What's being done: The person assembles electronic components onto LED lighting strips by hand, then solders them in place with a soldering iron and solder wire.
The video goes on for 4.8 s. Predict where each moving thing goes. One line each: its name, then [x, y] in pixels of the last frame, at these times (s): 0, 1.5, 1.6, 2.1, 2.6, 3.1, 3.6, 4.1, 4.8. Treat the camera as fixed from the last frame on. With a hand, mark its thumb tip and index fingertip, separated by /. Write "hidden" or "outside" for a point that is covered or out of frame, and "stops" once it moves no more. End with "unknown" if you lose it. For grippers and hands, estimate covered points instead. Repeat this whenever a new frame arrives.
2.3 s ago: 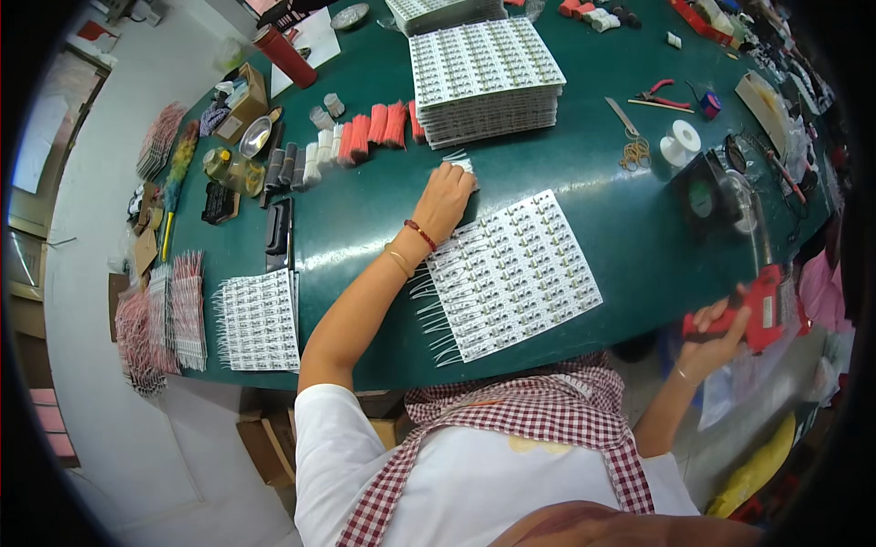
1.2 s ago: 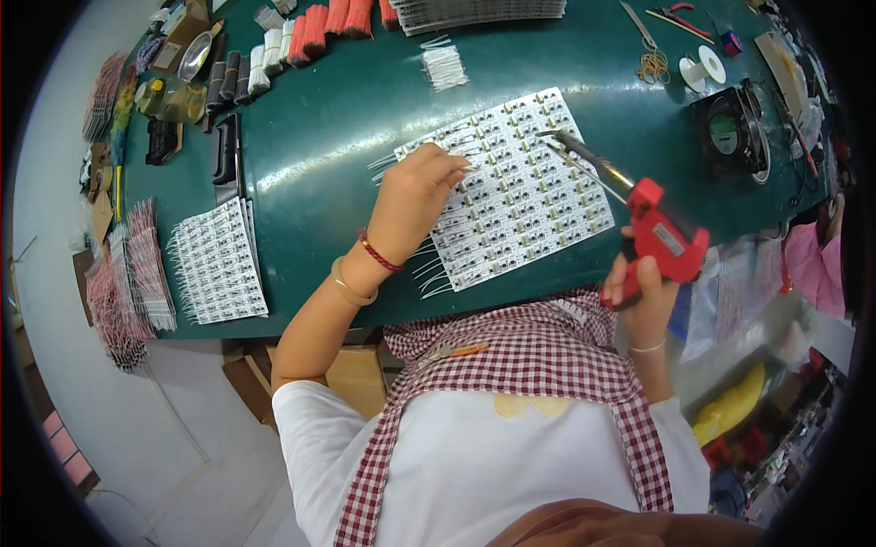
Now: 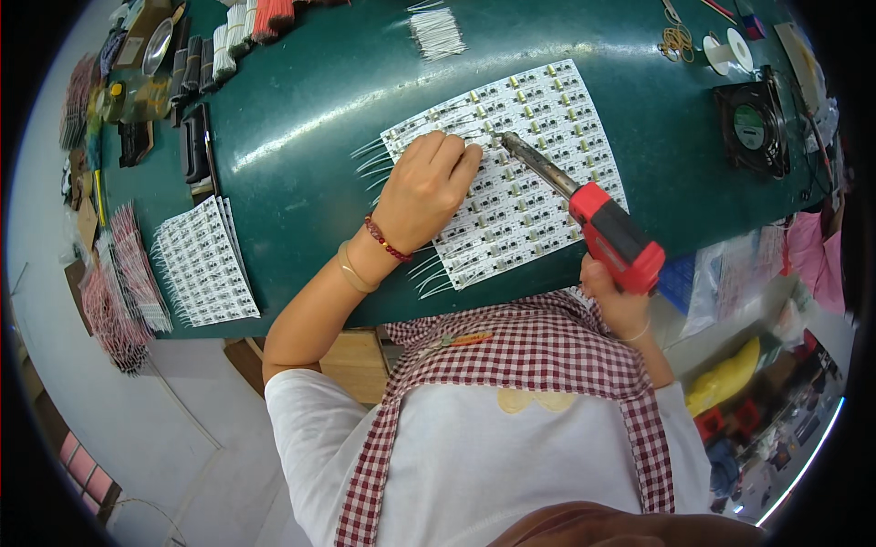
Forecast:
red soldering gun: [605, 226] [622, 241] [622, 243] [611, 245] [608, 244] [611, 247] [620, 249] [613, 254] [620, 254]
left hand: [459, 170]/[478, 148] [468, 176]/[475, 156] [469, 179]/[476, 160] [470, 186]/[481, 164] [472, 184]/[485, 164] [468, 185]/[483, 163] [461, 183]/[482, 162] [470, 191]/[486, 169] [463, 190]/[480, 167]
right hand: [573, 269]/[582, 257] [600, 275]/[596, 238] [601, 277]/[596, 242] [591, 280]/[589, 259] [590, 277]/[587, 269] [591, 281]/[590, 257] [597, 284]/[596, 253] [592, 290]/[593, 263] [599, 285]/[595, 285]

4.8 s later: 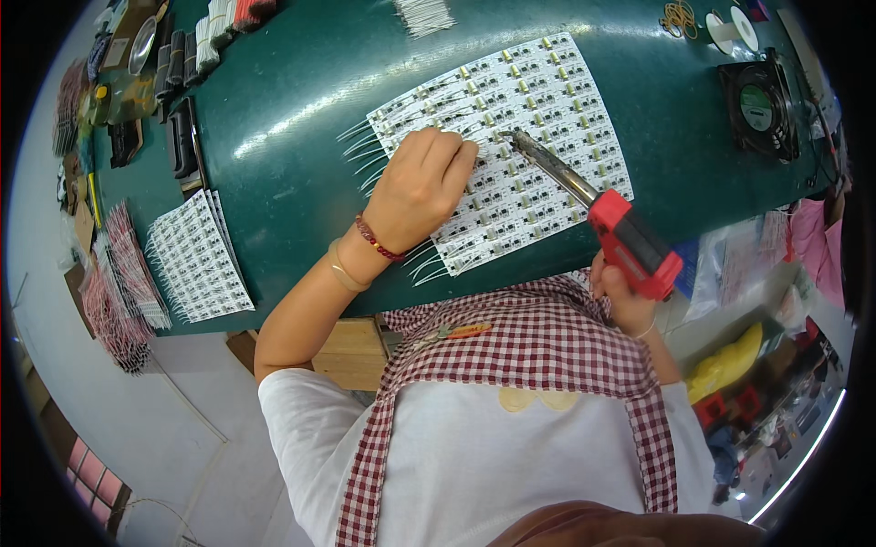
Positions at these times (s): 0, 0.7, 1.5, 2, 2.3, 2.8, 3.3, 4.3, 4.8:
red soldering gun: [623, 235] [626, 235] [634, 234] [611, 236] [610, 239] [623, 243] [613, 246] [620, 254] [614, 259]
small bunch of white wires: [474, 137] [468, 135] [458, 142] [475, 141] [473, 141] [484, 148] [486, 150] [482, 153] [489, 159]
left hand: [455, 169]/[472, 145] [447, 167]/[466, 146] [427, 181]/[451, 157] [460, 176]/[481, 149] [459, 175]/[478, 149] [468, 181]/[488, 159] [464, 180]/[486, 158] [457, 181]/[482, 161] [470, 187]/[483, 165]
right hand: [601, 267]/[597, 267] [605, 270]/[597, 270] [612, 269]/[602, 271] [584, 273]/[587, 262] [582, 275]/[586, 258] [598, 278]/[595, 258] [586, 279]/[586, 266] [589, 287]/[589, 270] [587, 288]/[588, 272]

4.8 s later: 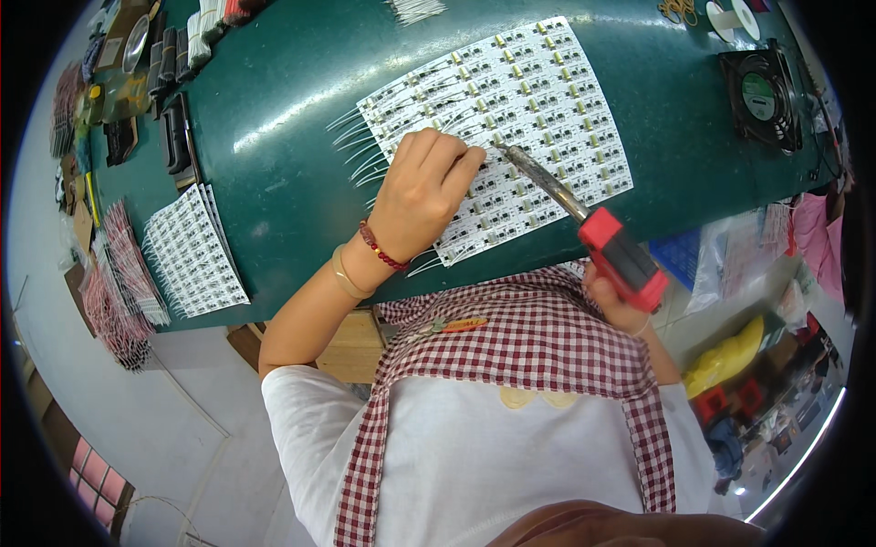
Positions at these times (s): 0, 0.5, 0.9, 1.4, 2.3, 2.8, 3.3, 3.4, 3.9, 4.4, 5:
red soldering gun: [612, 249] [622, 247] [629, 253] [614, 249] [621, 260] [613, 258] [625, 260] [628, 260] [619, 264] [613, 265] [621, 270]
small bunch of white wires: [480, 146] [479, 143] [484, 150] [485, 152] [486, 160] [488, 159] [482, 158] [482, 159] [491, 168] stops
left hand: [461, 176]/[473, 152] [451, 172]/[477, 150] [467, 181]/[479, 161] [468, 181]/[478, 162] [466, 184]/[487, 170] [468, 180]/[489, 167] [467, 180]/[482, 172] [467, 184]/[481, 174] [467, 189]/[494, 175] [471, 192]/[492, 179] [474, 193]/[496, 183]
right hand: [584, 279]/[585, 262] [589, 278]/[590, 258] [593, 282]/[594, 262] [587, 277]/[588, 262] [590, 287]/[591, 272] [588, 287]/[589, 273] [593, 289]/[594, 272] [595, 290]/[595, 273] [591, 290]/[591, 273] [589, 294]/[589, 276] [592, 298]/[592, 281]

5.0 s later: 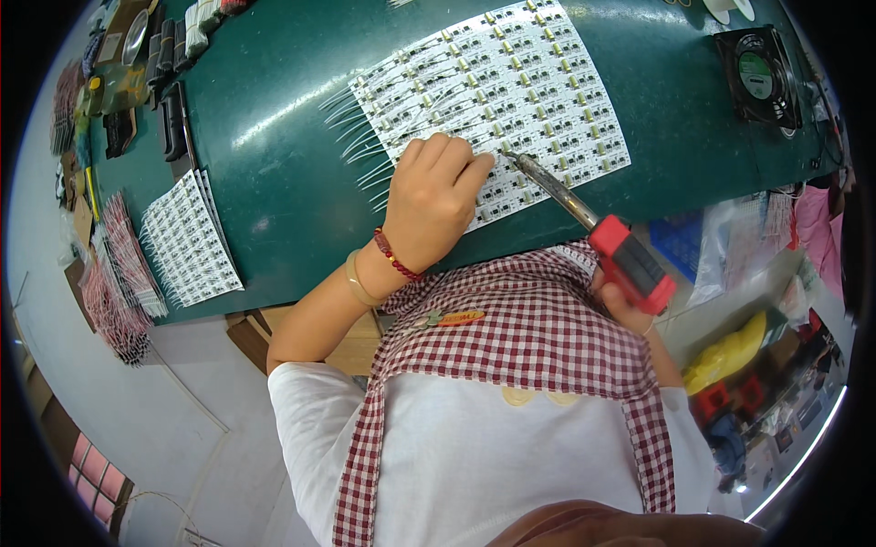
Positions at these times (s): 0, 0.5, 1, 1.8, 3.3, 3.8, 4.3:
left hand: [468, 172]/[489, 160] [468, 171]/[490, 161] [471, 180]/[494, 168] [475, 180]/[493, 170] [479, 185]/[493, 179] stops

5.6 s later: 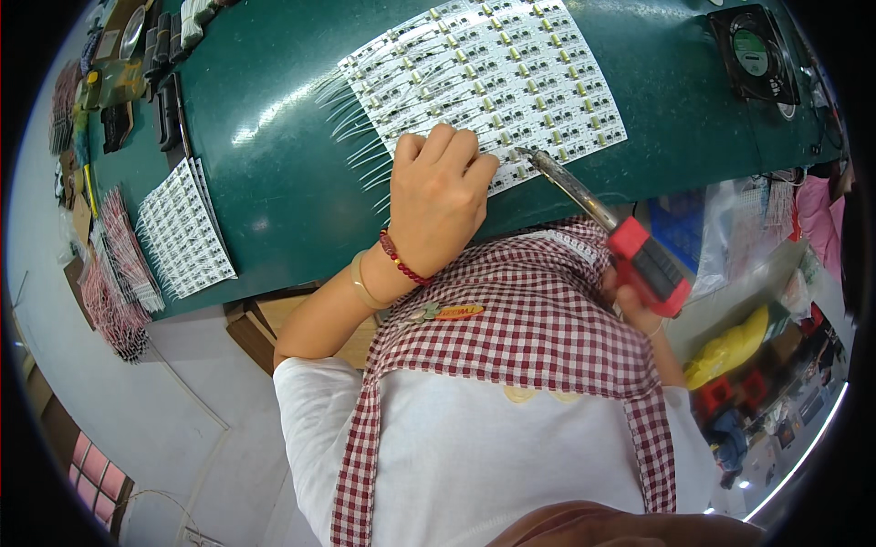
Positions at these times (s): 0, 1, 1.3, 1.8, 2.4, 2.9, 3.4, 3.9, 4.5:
red soldering gun: [639, 256] [639, 262] [636, 265] [627, 264] [633, 267] [622, 265] [638, 270] [624, 271] [658, 246]
left hand: [480, 170]/[492, 165] [483, 176]/[493, 168] [489, 179]/[496, 174] [489, 183]/[495, 183] [487, 185]/[495, 182] [485, 186]/[498, 182] [487, 186]/[496, 183] [489, 189]/[499, 186] [472, 183]/[475, 185]
right hand: [608, 286]/[609, 274] [610, 296]/[609, 281] [608, 298]/[607, 284] [601, 296]/[602, 282] [603, 297]/[606, 281] [598, 293]/[602, 279] [607, 299]/[608, 287] [602, 299]/[606, 285] [633, 289]/[625, 250]

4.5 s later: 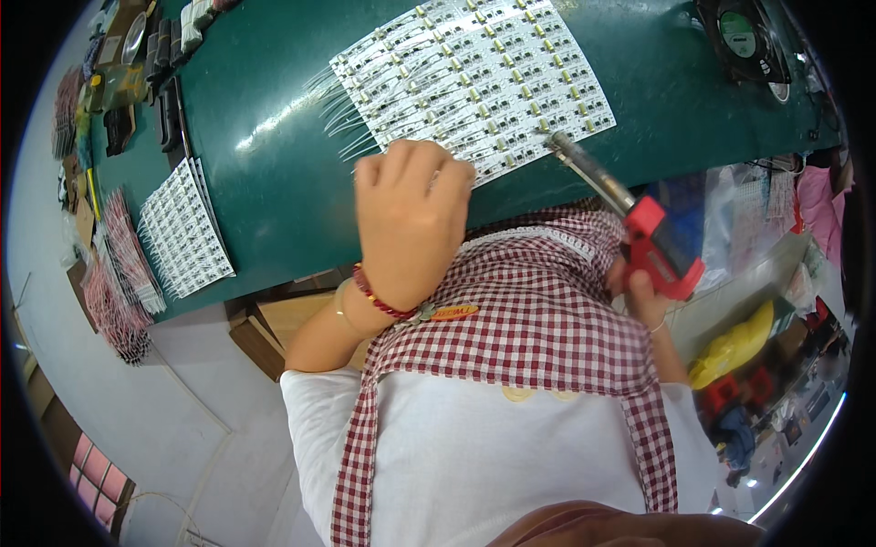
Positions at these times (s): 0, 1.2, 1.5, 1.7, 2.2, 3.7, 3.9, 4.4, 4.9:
red soldering gun: [654, 235] [690, 140] [716, 143] [723, 134] [735, 137] [577, 78] [574, 79] [591, 80] [577, 106]
left hand: [461, 177]/[464, 178] outside outside outside outside [395, 55]/[408, 33] [396, 55]/[409, 34] [397, 57]/[408, 37] [398, 63]/[411, 42]
right hand: [630, 279]/[621, 241] [685, 164]/[644, 130] [712, 172]/[676, 131] [721, 166]/[683, 124] [730, 164]/[695, 120] [556, 126]/[565, 115] [550, 130]/[562, 119] [561, 135]/[573, 117] [552, 159]/[560, 137]

